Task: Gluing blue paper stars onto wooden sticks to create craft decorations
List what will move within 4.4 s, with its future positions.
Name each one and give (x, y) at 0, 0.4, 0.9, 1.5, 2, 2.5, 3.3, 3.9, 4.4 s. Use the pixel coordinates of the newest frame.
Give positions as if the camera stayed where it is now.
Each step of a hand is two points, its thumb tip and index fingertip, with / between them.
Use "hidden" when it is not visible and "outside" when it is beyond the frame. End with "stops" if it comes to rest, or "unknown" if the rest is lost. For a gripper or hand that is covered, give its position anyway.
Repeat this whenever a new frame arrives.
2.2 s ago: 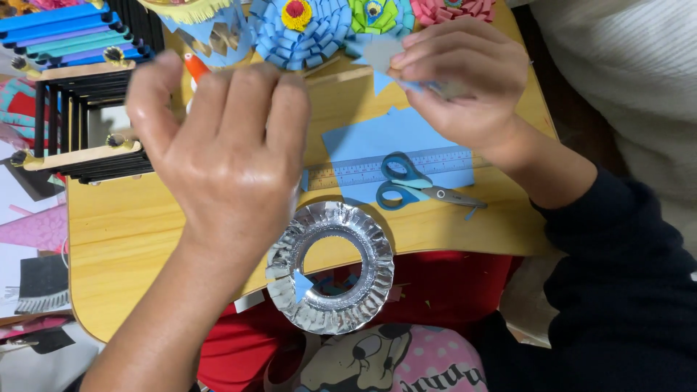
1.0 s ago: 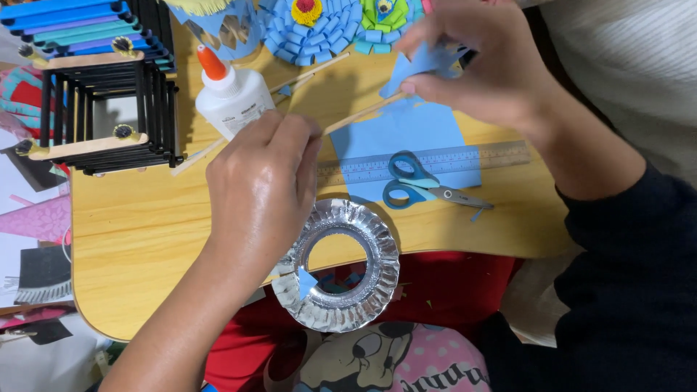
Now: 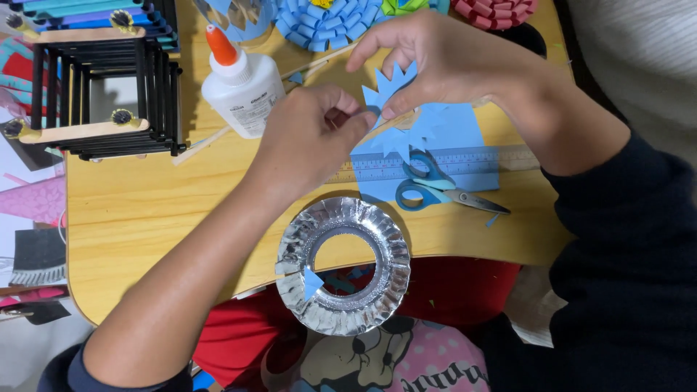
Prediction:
blue paper star on a wooden stick: (400, 112) (401, 113) (402, 101) (400, 103) (403, 100) (405, 98) (410, 93) (405, 95) (403, 93)
silver foil plate ring: (343, 266) (343, 266) (343, 266) (343, 266) (343, 266) (343, 266) (343, 266) (345, 268) (358, 272)
left hand: (372, 116)/(360, 131) (373, 115)/(363, 131) (371, 105)/(358, 125) (375, 116)/(355, 130) (377, 115)/(360, 126) (368, 109)/(365, 121) (338, 124)/(336, 142) (356, 99)/(353, 123) (364, 104)/(360, 123)
right hand: (385, 117)/(351, 71) (381, 91)/(355, 43) (403, 109)/(394, 70) (397, 112)/(399, 72) (400, 112)/(401, 71) (402, 109)/(402, 67) (408, 102)/(404, 62) (402, 102)/(396, 66) (402, 100)/(401, 68)

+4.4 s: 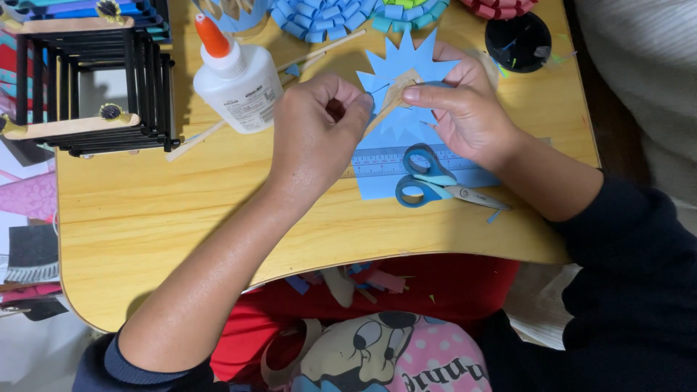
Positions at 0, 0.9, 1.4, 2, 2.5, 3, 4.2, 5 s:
blue paper star on a wooden stick: (404, 87) (403, 86) (403, 88) (404, 78) (385, 103) (377, 91) (377, 98) (376, 97)
silver foil plate ring: (360, 271) (379, 276) stops
left hand: (364, 98)/(360, 118) (375, 102)/(364, 122) (385, 97)/(349, 119) (340, 163)/(330, 168) (327, 164)/(325, 168) (323, 145)/(312, 156) (341, 138)/(361, 103) (338, 137)/(363, 105)
right hand: (403, 94)/(402, 60) (404, 95)/(410, 61) (402, 100)/(408, 65) (403, 85)/(407, 48) (400, 83)/(387, 77) (375, 96)/(365, 95) (371, 120)/(362, 100) (386, 91)/(362, 102)

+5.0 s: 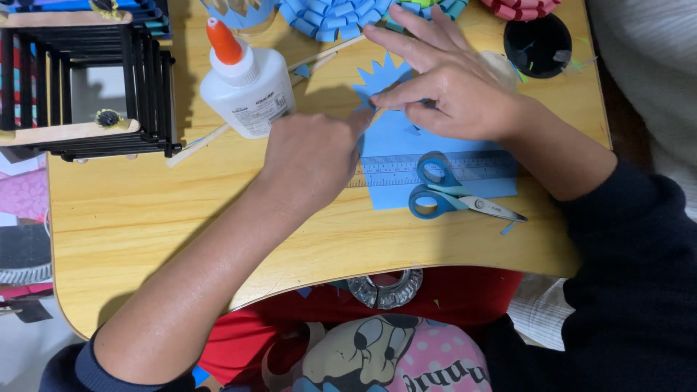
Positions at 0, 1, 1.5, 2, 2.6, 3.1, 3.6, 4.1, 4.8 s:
blue paper star on a wooden stick: (389, 99) (392, 99) (392, 94) (390, 98) (395, 86) (443, 40) (425, 45) (428, 54) (437, 63)
left hand: (348, 140)/(374, 106) (338, 140)/(363, 107) (342, 128)/(359, 97) (335, 146)/(361, 106) (344, 151)/(323, 152) (363, 129)/(345, 167) (343, 141)/(337, 172) (349, 140)/(337, 169) (380, 139)/(356, 145)
right hand: (400, 94)/(374, 104) (415, 87)/(380, 100) (412, 85)/(380, 88) (409, 87)/(378, 96) (435, 62)/(434, 25) (443, 78)/(479, 83) (436, 74)/(459, 42) (471, 61)/(469, 65) (423, 86)/(473, 87)

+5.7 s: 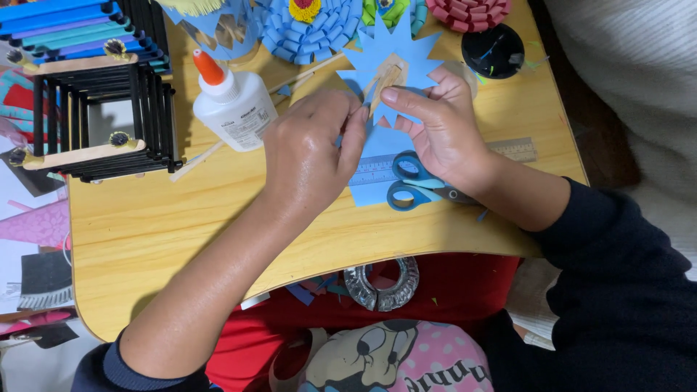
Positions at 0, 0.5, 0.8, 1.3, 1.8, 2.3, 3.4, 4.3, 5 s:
blue paper star on a wooden stick: (391, 74) (392, 74) (392, 74) (394, 75) (394, 66) (399, 60) (390, 69) stops
white glue bottle with orange nozzle: (234, 108) (234, 108) (234, 108) (234, 108) (234, 108) (234, 108) (234, 108) (235, 103) (320, 48)
left hand: (356, 106)/(353, 121) (358, 100)/(343, 127) (363, 97)/(350, 121) (370, 85)/(346, 109) (359, 78)/(354, 109) (362, 151)/(362, 158) (369, 102)/(363, 121) (265, 123)/(224, 83) (321, 11)/(334, 5)
right hand: (383, 96)/(422, 93) (386, 97)/(411, 91) (384, 96)/(407, 91) (385, 98)/(413, 99) (387, 89)/(427, 94) (394, 82)/(436, 74) (389, 94)/(434, 89) (385, 97)/(431, 93) (382, 92)/(393, 74)

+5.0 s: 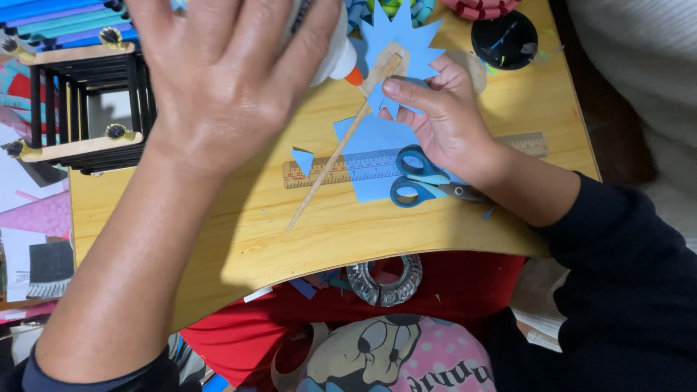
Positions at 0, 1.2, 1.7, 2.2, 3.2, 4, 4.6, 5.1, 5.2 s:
blue paper star on a wooden stick: (391, 62) (390, 65) (390, 65) (390, 65) (391, 65) (390, 66) (387, 74) (379, 80) (378, 79)
white glue bottle with orange nozzle: (318, 41) (297, 28) (298, 27) (300, 28) (299, 26) (309, 39) (278, 28) (247, 97) (244, 97)
left hand: (319, 1)/outside (347, 29)/(354, 10) (354, 31)/(357, 13) (357, 42)/(363, 16) (351, 44)/(360, 9) (316, 5)/outside (226, 38)/outside (278, 117)/(257, 92) (273, 117)/(248, 84)
right hand: (386, 86)/(398, 68) (385, 87)/(397, 69) (384, 87)/(394, 68) (384, 87)/(394, 66) (381, 88)/(390, 66) (382, 89)/(393, 69) (379, 97)/(387, 83) (374, 103)/(381, 87) (373, 102)/(383, 87)

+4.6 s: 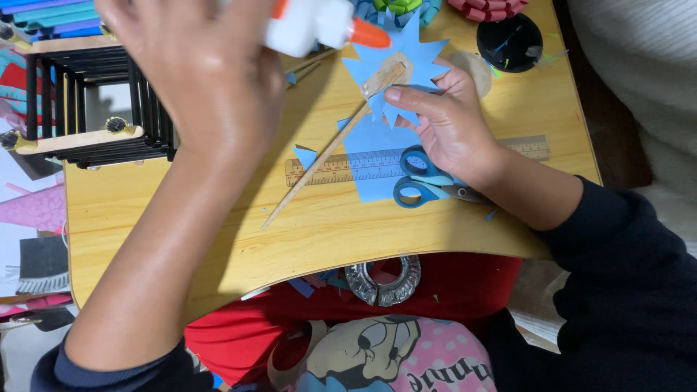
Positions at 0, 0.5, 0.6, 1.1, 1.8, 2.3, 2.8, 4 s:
white glue bottle with orange nozzle: (289, 20) (253, 91) stops
left hand: (235, 29)/outside (284, 111)/(262, 85) (278, 111)/(254, 77) (373, 122)/(370, 115) (396, 117)/(373, 146) (374, 112)/(359, 108) (337, 99)/(341, 109) (347, 102)/(341, 115)
right hand: (386, 93)/(394, 79) (380, 99)/(388, 84) (379, 99)/(390, 84) (381, 94)/(389, 79) (389, 77)/(394, 75) (397, 68)/(404, 70) stops

